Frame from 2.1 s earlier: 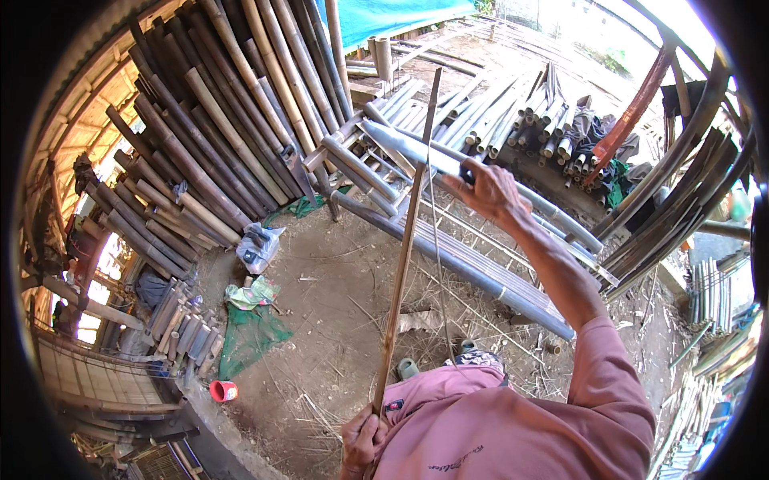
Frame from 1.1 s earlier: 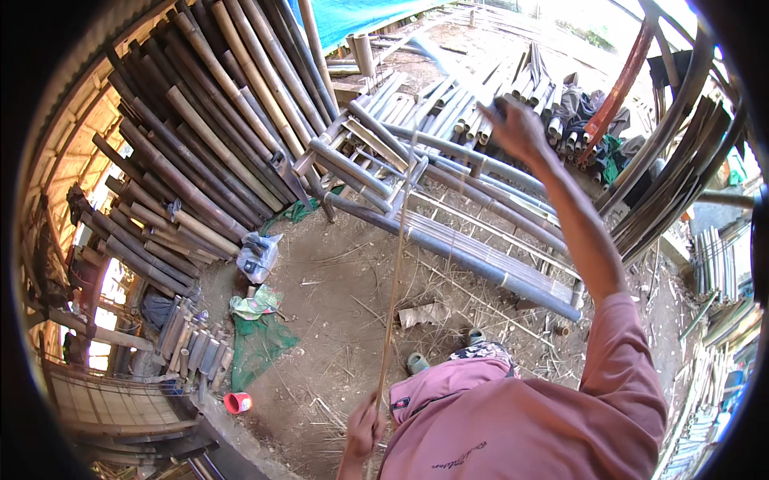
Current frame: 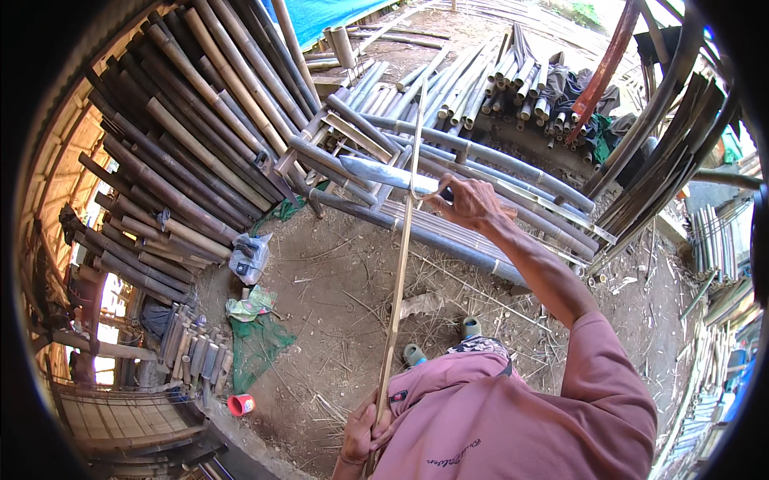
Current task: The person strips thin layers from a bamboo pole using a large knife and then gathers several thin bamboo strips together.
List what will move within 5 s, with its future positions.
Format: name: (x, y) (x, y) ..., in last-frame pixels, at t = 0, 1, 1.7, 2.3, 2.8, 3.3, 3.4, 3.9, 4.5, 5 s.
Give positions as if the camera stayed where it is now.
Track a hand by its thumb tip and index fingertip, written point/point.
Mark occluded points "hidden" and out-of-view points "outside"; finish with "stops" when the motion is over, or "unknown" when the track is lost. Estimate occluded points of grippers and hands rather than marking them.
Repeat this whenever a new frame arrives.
large knife with wooden handle: (416, 184) (475, 118) (381, 234) (412, 191) (456, 138) (472, 115) (496, 77) (385, 250) (436, 173) (383, 284)
long thin bamboo strip: (400, 270) (437, 280) (370, 250) (403, 260) (424, 251) (429, 261) (427, 257) (262, 349) (400, 258) (375, 265)
left hand: (369, 405)/(386, 387) (366, 450)/(378, 438) (365, 304)/(384, 311) (386, 337)/(401, 350) (372, 416)/(383, 423) (361, 434)/(372, 445) (358, 444)/(365, 450) (329, 295)/(324, 283) (387, 320)/(388, 311) (381, 303)/(388, 315)
right hand: (423, 200)/(442, 194) (480, 131)/(495, 131) (389, 262)/(411, 244) (419, 207)/(438, 204) (464, 156)/(480, 155) (484, 127)/(499, 122) (499, 103)/(513, 109) (381, 272)/(388, 283) (421, 190)/(423, 202) (395, 293)/(412, 278)

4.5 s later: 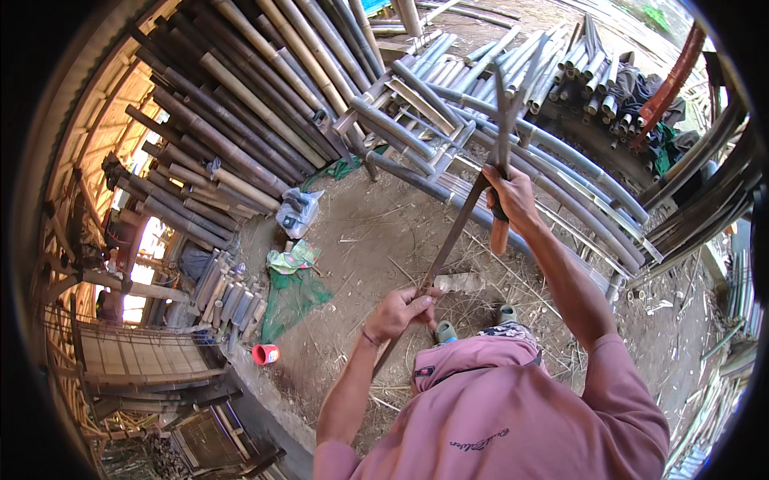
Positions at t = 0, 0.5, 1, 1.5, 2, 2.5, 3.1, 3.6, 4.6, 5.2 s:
large knife with wooden handle: (502, 154) (432, 258) (485, 169) (509, 161) (543, 117) (469, 196) (481, 183) (518, 156) (569, 86) (456, 203)
long thin bamboo strip: (454, 234) (427, 237) (458, 240) (468, 234) (477, 252) (437, 239) (456, 246) (470, 240) (415, 256) (442, 243)
left hand: (430, 296)/(432, 286) (427, 277)/(432, 290) (427, 335)/(430, 327) (403, 370)/(405, 363) (393, 397)/(395, 391) (424, 291)/(434, 287) (434, 311)/(445, 295) (407, 390)/(421, 377) (376, 384)/(400, 382) (424, 284)/(446, 275)
right hand: (485, 168)/(486, 180) (443, 270)/(462, 257) (490, 194)/(507, 198) (516, 185)/(528, 182) (554, 129)/(566, 136) (483, 216)/(498, 211) (481, 211)/(499, 213) (522, 177)/(532, 180) (570, 104)/(580, 120) (461, 231)/(483, 222)

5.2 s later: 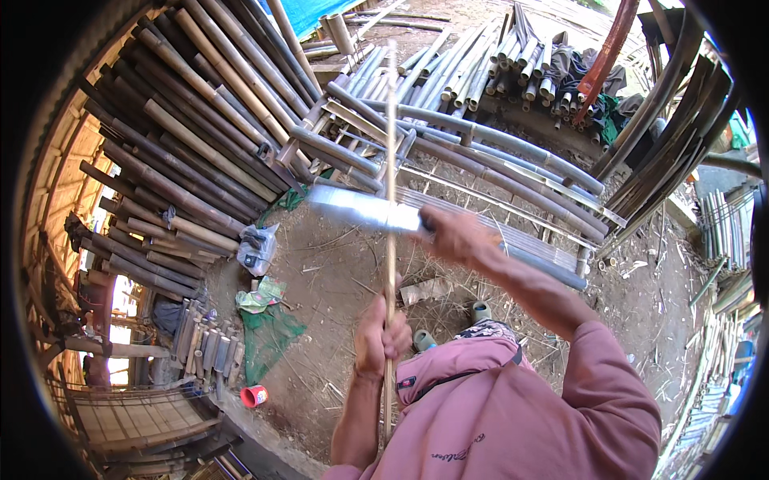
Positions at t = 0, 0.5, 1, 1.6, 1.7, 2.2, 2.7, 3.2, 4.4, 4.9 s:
large knife with wooden handle: (399, 216) (436, 168) (437, 170) (466, 115) (485, 81) (384, 235) (391, 187) (390, 160) (486, 104) (437, 163)
long thin bamboo strip: (390, 258) (411, 263) (416, 262) (433, 270) (430, 268) (365, 252) (378, 248) (377, 243) (381, 292) (402, 307)
left hand: (380, 302)/(401, 288) (379, 394)/(401, 377) (373, 411)/(395, 395) (365, 434)/(379, 450) (361, 440)/(375, 452) (362, 281)/(377, 286) (373, 314)/(384, 300) (371, 348)/(397, 336) (370, 406)/(379, 403) (382, 391)/(395, 381)
right hand: (408, 243)/(430, 229) (442, 188)/(462, 184) (447, 185)/(466, 176) (476, 123)/(493, 122) (495, 103)/(509, 106) (399, 247)/(418, 237) (397, 207)/(424, 205) (404, 176)/(430, 166) (487, 107)/(480, 132) (415, 178)/(416, 191)

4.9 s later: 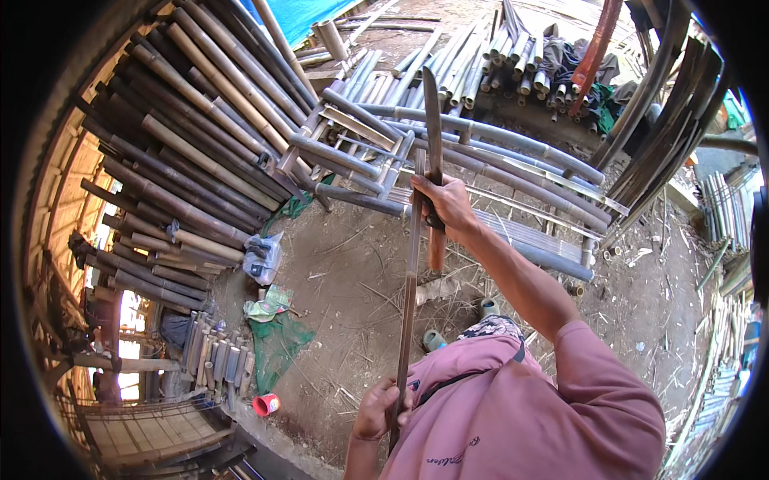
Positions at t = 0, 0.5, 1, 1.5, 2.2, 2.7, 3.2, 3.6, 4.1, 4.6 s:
large knife with wooden handle: (435, 162) (384, 266) (392, 300) (399, 269) (474, 133) (549, 218) (583, 269) (569, 265) (511, 216) (551, 236)
long thin bamboo strip: (408, 306) (378, 310) (393, 298) (399, 311) (385, 342) (437, 297) (414, 277) (323, 327) (458, 241) (495, 220)
left hand: (394, 391)/(406, 381) (386, 346)/(389, 338) (399, 357)/(398, 345) (402, 368)/(400, 356) (377, 427)/(385, 429) (406, 345)/(411, 354) (434, 266)/(425, 275) (323, 333)/(313, 341) (439, 247)/(430, 257) (477, 203)/(468, 201)
right hand: (413, 178)/(416, 191) (398, 284)/(414, 266) (410, 296)/(424, 276) (414, 269)/(433, 257) (464, 147)/(473, 164) (459, 246)/(463, 246) (576, 276)/(574, 281) (559, 265)/(560, 270) (503, 218)/(513, 227) (542, 231)/(548, 237)

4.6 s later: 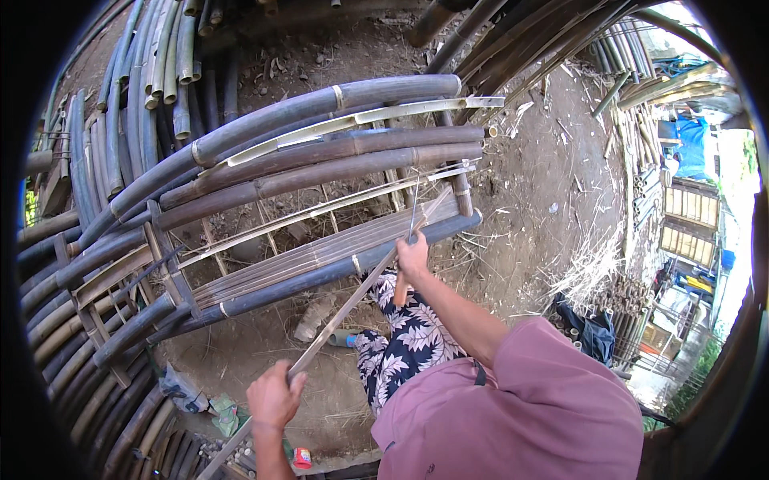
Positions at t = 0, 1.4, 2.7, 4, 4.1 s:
large knife with wooden handle: (410, 235) (478, 96) (403, 206) (435, 221) (434, 222)
long thin bamboo strip: (330, 328) (349, 127) (339, 257) (309, 243) (306, 243)
left hand: (302, 377)/(289, 372) (322, 146)/(302, 159) (353, 254)/(343, 257) (342, 235)/(332, 227) (344, 233)/(334, 223)
right hand: (394, 241)/(406, 233) (479, 108)/(485, 108) (416, 222)/(416, 209) (449, 238)/(443, 227) (454, 240)/(447, 228)

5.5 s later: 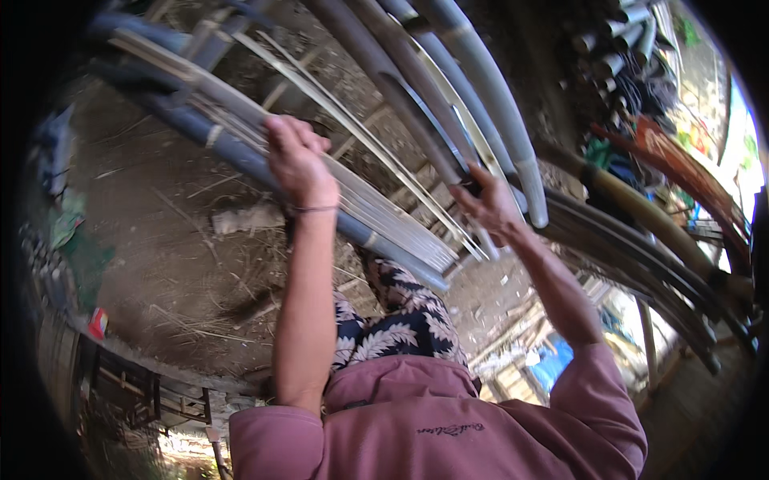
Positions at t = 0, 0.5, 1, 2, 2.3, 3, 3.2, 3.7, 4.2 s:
large knife with wooden handle: (447, 150) hidden hidden (384, 154) (367, 167) (382, 185) (405, 208) (468, 293) (453, 257)
long thin bamboo strip: (306, 150) (317, 148) (332, 140) (283, 115) (287, 120) (304, 129) stops
left hand: (265, 117)/(299, 132) (311, 138)/(335, 149) (339, 140)/(352, 150) (274, 102)/(230, 81) (271, 94)/(232, 76) (292, 108)/(268, 81) (302, 131)/(283, 99) (383, 229)/(388, 198) (378, 221)/(379, 189)

